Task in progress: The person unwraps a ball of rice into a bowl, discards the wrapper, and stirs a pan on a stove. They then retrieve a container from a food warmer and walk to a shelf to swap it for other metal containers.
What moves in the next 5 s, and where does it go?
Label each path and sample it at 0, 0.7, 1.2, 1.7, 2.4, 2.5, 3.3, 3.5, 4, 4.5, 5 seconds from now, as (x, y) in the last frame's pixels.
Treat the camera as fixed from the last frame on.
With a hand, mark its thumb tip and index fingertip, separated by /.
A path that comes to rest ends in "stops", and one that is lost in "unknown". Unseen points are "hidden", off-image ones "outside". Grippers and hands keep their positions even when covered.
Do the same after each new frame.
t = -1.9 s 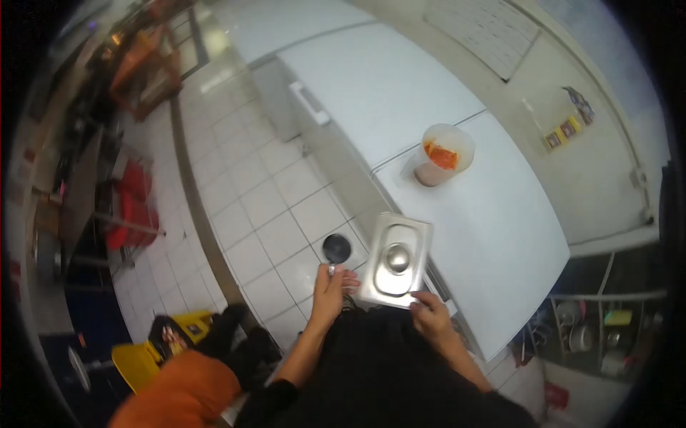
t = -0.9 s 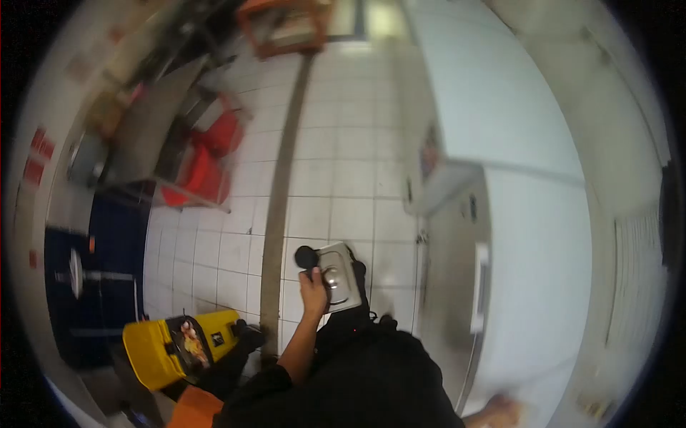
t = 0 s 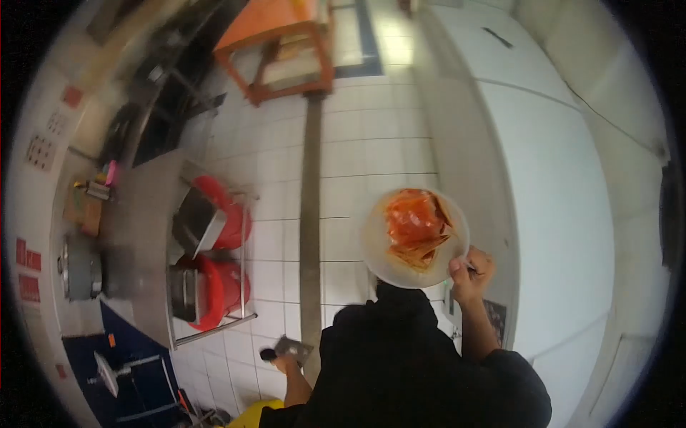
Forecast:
steel pan lid with knob: (293, 351) (216, 154) (206, 143) (195, 135) (156, 87) (156, 89) (155, 89) (155, 89) (155, 89) (155, 89) hidden
black plastic scoop: (269, 355) (203, 137) (187, 147) (182, 137) (146, 91) (146, 92) (141, 77) (139, 71) (142, 73) (147, 73) (157, 76)
plastic jug with orange sauce packet: (414, 235) (278, 81) (266, 12) (263, 14) hidden hidden hidden hidden hidden hidden hidden
steel pan with dark sauce residue: hidden (153, 74) (153, 74) (153, 74) (153, 74) (153, 74) (153, 74) (153, 74) (153, 74) (152, 75) (146, 89)
small metal sauce ladle: hidden hidden hidden hidden (143, 71) (143, 71) (152, 62) (154, 63) (153, 65) (155, 71) (147, 81)
left hand: (284, 350)/(278, 354) (209, 143)/(211, 149) (195, 139)/(196, 146) (189, 131)/(188, 136) (148, 87)/(151, 90) (148, 88)/(151, 91) (141, 77)/(141, 79) (139, 70)/(139, 73) (137, 75)/(138, 76) (141, 77)/(143, 77) (153, 81)/(154, 81)
right hand: (459, 257)/(465, 269) (283, 66)/(285, 74) (265, 7)/(269, 10) (257, 15)/(263, 14) (154, 54)/(155, 54) (144, 66)/(146, 66) (156, 57)/(157, 56) (158, 58)/(158, 57) (154, 61)/(155, 61) (152, 70)/(155, 70) (146, 83)/(147, 82)

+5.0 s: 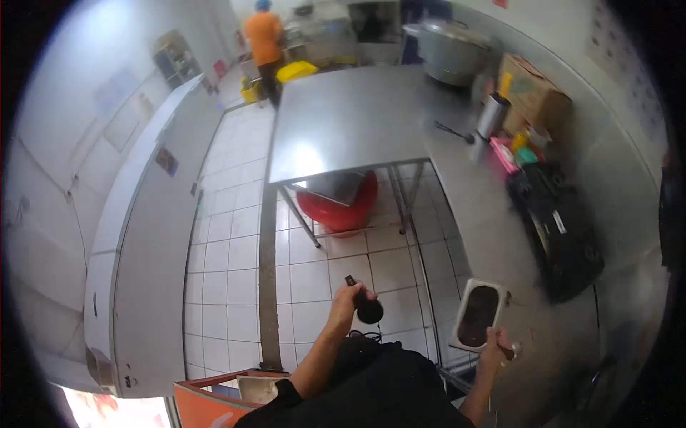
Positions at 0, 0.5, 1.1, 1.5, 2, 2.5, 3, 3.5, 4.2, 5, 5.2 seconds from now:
black plastic scoop: (367, 308) (254, 223) (215, 145) (203, 115) (196, 96) (201, 81) (207, 70) (210, 78) (214, 86) hidden hidden
steel pan with dark sauce residue: (479, 315) (293, 218) (208, 162) (210, 134) (218, 95) (220, 78) (224, 70) (225, 63) (244, 54) (257, 56) (257, 56)
small metal sauce ladle: (496, 342) (311, 225) (219, 162) (202, 122) (212, 88) (215, 73) (219, 66) (222, 59) (245, 54) (260, 54) (261, 54)
left hand: (360, 285)/(365, 288) (257, 220)/(258, 223) (209, 147)/(209, 145) (200, 121)/(199, 121) (208, 91)/(208, 90) (210, 78)/(210, 75) (216, 67)/(216, 67) (219, 60)/(218, 60) (220, 82)/(218, 85) stops
right hand: (490, 330)/(490, 335) (301, 217)/(307, 221) (212, 160)/(220, 158) (213, 131)/(217, 131) (222, 91)/(223, 92) (222, 74)/(223, 76) (226, 67)/(227, 68) (228, 60)/(228, 61) (245, 52)/(245, 53) (258, 55)/(258, 56) (258, 55)/(259, 56)

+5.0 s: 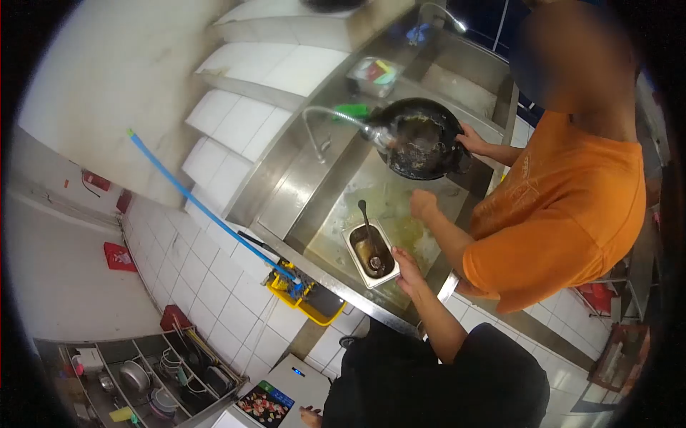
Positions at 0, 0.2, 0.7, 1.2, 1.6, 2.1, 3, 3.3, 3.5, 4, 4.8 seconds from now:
black plastic scoop: hidden hidden hidden (336, 424) (308, 424) (237, 416) (165, 392) (154, 389) (161, 402) (133, 422) hidden
steel pan with dark sauce residue: (372, 253) (371, 252) (374, 254) (379, 274) hidden hidden hidden hidden hidden hidden hidden
small metal sauce ladle: (369, 232) (369, 231) (370, 235) (360, 269) hidden hidden hidden hidden hidden hidden hidden
left hand: (314, 396)/(312, 401) (314, 391)/(314, 396) (323, 405)/(327, 412) (320, 412)/(326, 415) (285, 419)/(288, 418) (216, 409)/(226, 408) (164, 394)/(166, 388) (150, 388)/(156, 385) (157, 401)/(163, 400) (127, 418)/(132, 419) unknown
right hand: (394, 249)/(389, 250) (393, 248)/(390, 249) (393, 250)/(390, 250) (388, 271)/(391, 271) (391, 279)/(395, 274) (292, 288)/(297, 281) (167, 329)/(176, 327) (121, 380)/(123, 378) (104, 405)/(105, 404) unknown

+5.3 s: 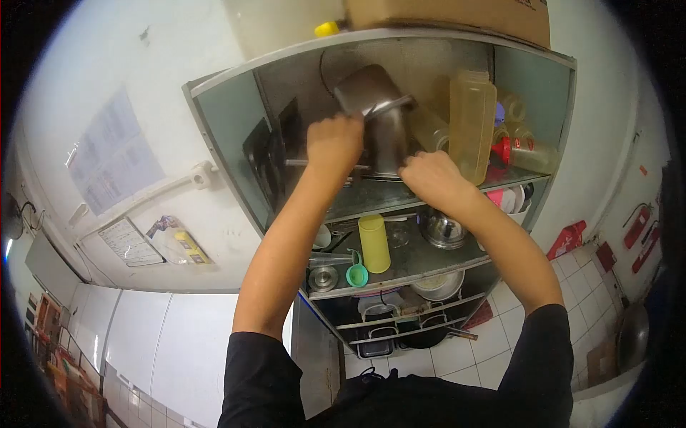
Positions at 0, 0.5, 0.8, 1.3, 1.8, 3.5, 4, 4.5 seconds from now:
black plastic scoop: hidden hidden hidden hidden hidden (346, 395) (339, 398) (333, 400)
square steel food pan: (370, 92) (368, 99) (358, 100) (365, 104) (387, 126) hidden hidden hidden
narrow steel food pan: (388, 144) (388, 144) (388, 144) (395, 143) (414, 164) hidden hidden hidden
left hand: (357, 129)/(350, 123) (369, 134)/(356, 135) (369, 132)/(355, 132) (369, 143)/(365, 131) (393, 164)/(391, 160) (351, 406)/(353, 399) unknown
right hand: (414, 178)/(415, 177) (421, 170)/(428, 159) (415, 171)/(424, 166) (408, 176)/(421, 170) (412, 174)/(417, 170) (409, 163)/(428, 167) unknown

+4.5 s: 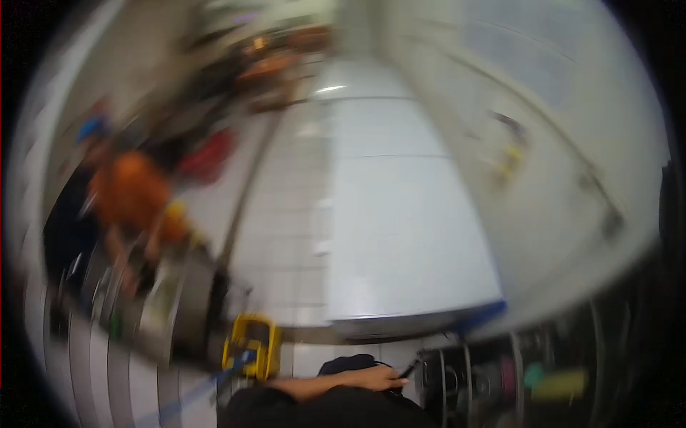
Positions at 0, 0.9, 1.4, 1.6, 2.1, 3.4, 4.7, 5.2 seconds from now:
black plastic scoop: (405, 376) (427, 403) (523, 418) (565, 422) hidden hidden hidden (411, 310)
left hand: (406, 383)/(396, 387) (426, 409)/(415, 414) (511, 413)/(526, 411) (556, 409)/(575, 404) unknown

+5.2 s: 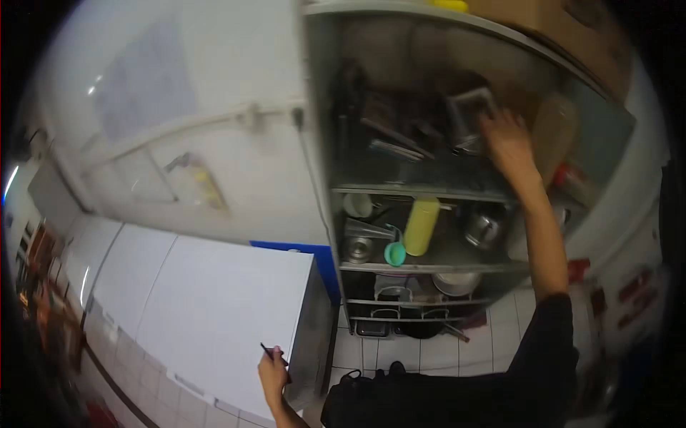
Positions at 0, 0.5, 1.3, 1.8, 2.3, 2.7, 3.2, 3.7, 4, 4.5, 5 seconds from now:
black plastic scoop: (274, 360) (324, 357) (339, 363) (323, 359) (268, 409) (240, 399) (233, 397) (238, 372) (265, 370) (307, 345) (329, 361)
square steel food pan: (472, 112) (474, 113) (479, 107) (467, 228) (279, 356) (254, 370) stops
narrow steel food pan: hidden (467, 138) (467, 138) (467, 138) (467, 138) (467, 138) (467, 138) (470, 121) (465, 103) (457, 110) (464, 106)
left hand: (276, 347)/(280, 356) (334, 351)/(333, 359) (346, 355)/(344, 362) (338, 346)/(339, 337) (253, 387)/(245, 384) (243, 394)/(241, 396) (238, 390)/(233, 392) (242, 358)/(237, 356) (273, 359)/(268, 355) (320, 331)/(314, 325) (342, 347)/(336, 341)
right hand: (494, 134)/(486, 117) (486, 141)/(476, 130) (496, 143)/(486, 136) (472, 285)/(469, 273) (294, 352)/(290, 342) (261, 354)/(264, 348) (365, 204)/(369, 198) (488, 157)/(484, 151) (485, 140)/(482, 135) (479, 102)/(475, 95) (481, 88)/(475, 77)

